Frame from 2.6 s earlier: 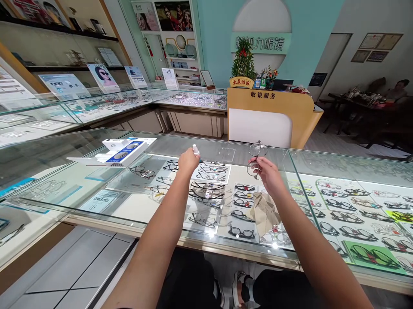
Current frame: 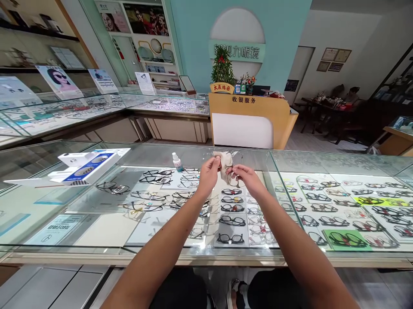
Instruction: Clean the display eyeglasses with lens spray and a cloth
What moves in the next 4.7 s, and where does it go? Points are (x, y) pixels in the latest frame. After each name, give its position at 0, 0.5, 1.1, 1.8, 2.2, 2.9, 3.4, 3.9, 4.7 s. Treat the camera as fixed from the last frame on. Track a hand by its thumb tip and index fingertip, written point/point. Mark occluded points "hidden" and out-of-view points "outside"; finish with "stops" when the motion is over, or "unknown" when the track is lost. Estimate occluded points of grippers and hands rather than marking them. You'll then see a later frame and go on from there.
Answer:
left hand: (221, 157)/(220, 168) (228, 160)/(228, 164) (228, 163)/(227, 158) (229, 162)/(226, 169) (229, 161)/(229, 169) (229, 163)/(228, 164) (229, 162)/(226, 165) unknown

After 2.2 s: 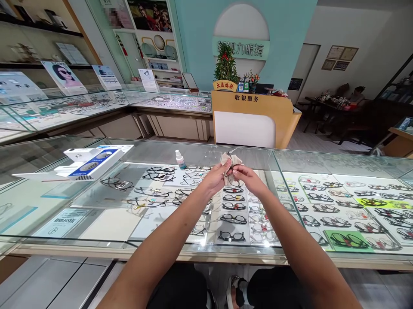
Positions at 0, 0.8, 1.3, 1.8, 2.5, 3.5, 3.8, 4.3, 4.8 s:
beige cleaning cloth: (230, 164) (231, 164) (229, 165) (229, 165) (230, 164) (229, 168) (237, 176) stops
thin-rimmed round eyeglasses with tag: (232, 168) (233, 169) (232, 168) (232, 167) (233, 168) (237, 167) (242, 157) (239, 159) (239, 159)
right hand: (233, 171)/(230, 174) (234, 169)/(229, 173) (231, 171)/(228, 176) (235, 168)/(231, 173) (234, 168)/(231, 173) (240, 163)/(236, 167) unknown

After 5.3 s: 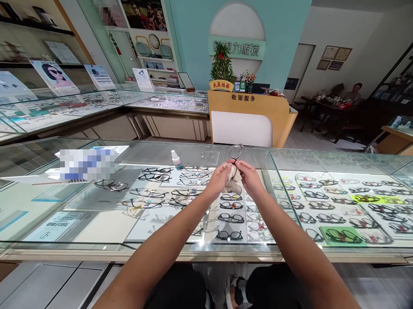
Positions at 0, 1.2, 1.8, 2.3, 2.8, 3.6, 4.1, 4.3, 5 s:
beige cleaning cloth: (234, 179) (233, 180) (234, 179) (234, 178) (233, 177) (243, 171) (243, 173) (246, 182) (244, 213)
thin-rimmed round eyeglasses with tag: (234, 160) (234, 159) (234, 160) (235, 160) (245, 155) (247, 156) (248, 154) (253, 153) (238, 163)
left hand: (233, 163)/(235, 162) (234, 164)/(235, 163) (233, 164)/(237, 164) (233, 164)/(237, 164) (232, 163)/(236, 168) (244, 177)/(246, 165) (243, 177)/(248, 166) (246, 179)/(254, 173) (235, 168)/(224, 150)
right hand: (235, 162)/(232, 164) (235, 163)/(232, 164) (237, 162)/(233, 162) (237, 163)/(233, 162) (248, 156)/(245, 156) (245, 158)/(243, 157) (248, 157)/(246, 156) (254, 154)/(252, 154) (242, 162)/(239, 167)

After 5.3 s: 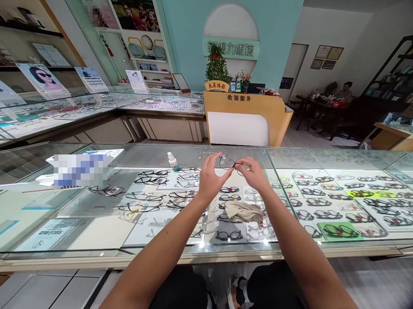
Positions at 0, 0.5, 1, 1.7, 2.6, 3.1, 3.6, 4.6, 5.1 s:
thin-rimmed round eyeglasses with tag: (232, 164) (228, 161) (227, 161) (233, 168) (224, 160) (220, 168) (231, 146) (221, 119) (218, 123)
left hand: (231, 168)/(223, 154) (225, 162)/(211, 150) (224, 163)/(213, 151) (229, 169)/(226, 154) (228, 166)/(227, 166) (223, 168)/(223, 171) (223, 161)/(210, 131) (210, 130)/(192, 111) (213, 132)/(191, 112)
right hand: (236, 165)/(234, 170) (245, 155)/(243, 159) (243, 156)/(239, 157) (236, 166)/(234, 167) (229, 169)/(226, 166) (224, 174)/(222, 172) (236, 147)/(234, 150) (257, 119)/(251, 118) (250, 121)/(245, 121)

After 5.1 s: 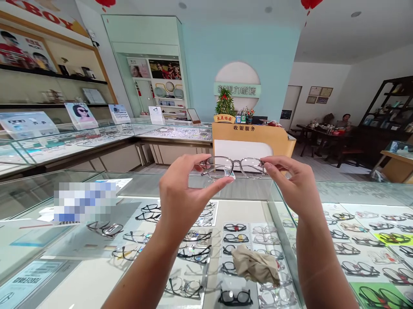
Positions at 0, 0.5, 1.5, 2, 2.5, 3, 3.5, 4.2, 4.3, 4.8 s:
thin-rimmed round eyeglasses with tag: (234, 167) (232, 164) (235, 164) (238, 166) (234, 159) (221, 163) (177, 174) (154, 223) stops
left hand: (230, 178)/(211, 159) (222, 170)/(210, 156) (228, 175)/(209, 158) (229, 176)/(210, 155) (224, 166)/(221, 162) (223, 161)/(221, 172) (177, 178)/(177, 180) (146, 229)/(153, 228) (147, 228)/(154, 228) (148, 232)/(152, 233)
right hand: (266, 165)/(260, 164) (254, 178)/(257, 163) (260, 176)/(260, 159) (249, 180)/(252, 157) (240, 173)/(246, 159) (228, 176)/(229, 167) (232, 187)/(233, 184) (246, 199)/(248, 209) stops

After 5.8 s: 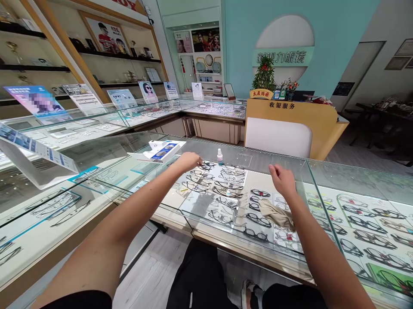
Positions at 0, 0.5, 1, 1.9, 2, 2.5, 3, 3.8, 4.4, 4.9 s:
small lens spray bottle: (220, 157) (220, 157) (220, 157) (220, 157) (220, 157) (220, 157) (220, 157) (220, 157) (219, 154) (237, 148)
black-rimmed eyeglasses: (204, 166) (246, 158) (269, 162) (264, 161) (265, 162) (265, 162) (256, 154) (270, 162) (274, 161) (279, 158)
left hand: (200, 166)/(201, 166) (246, 159)/(241, 161) (268, 164)/(264, 165) (263, 164)/(260, 167) (263, 165)/(261, 167) (264, 165)/(261, 166) (256, 156)/(253, 158) (255, 157)/(256, 156) (229, 158)/(225, 155) (240, 151)/(240, 147)
right hand: (270, 167)/(278, 177) (274, 162)/(281, 175) (268, 165)/(269, 168) (288, 159)/(286, 158) (289, 158)/(288, 155) (269, 167)/(263, 163) (273, 166)/(272, 171) (266, 166)/(263, 164) (271, 164)/(267, 166) (276, 161)/(270, 163)

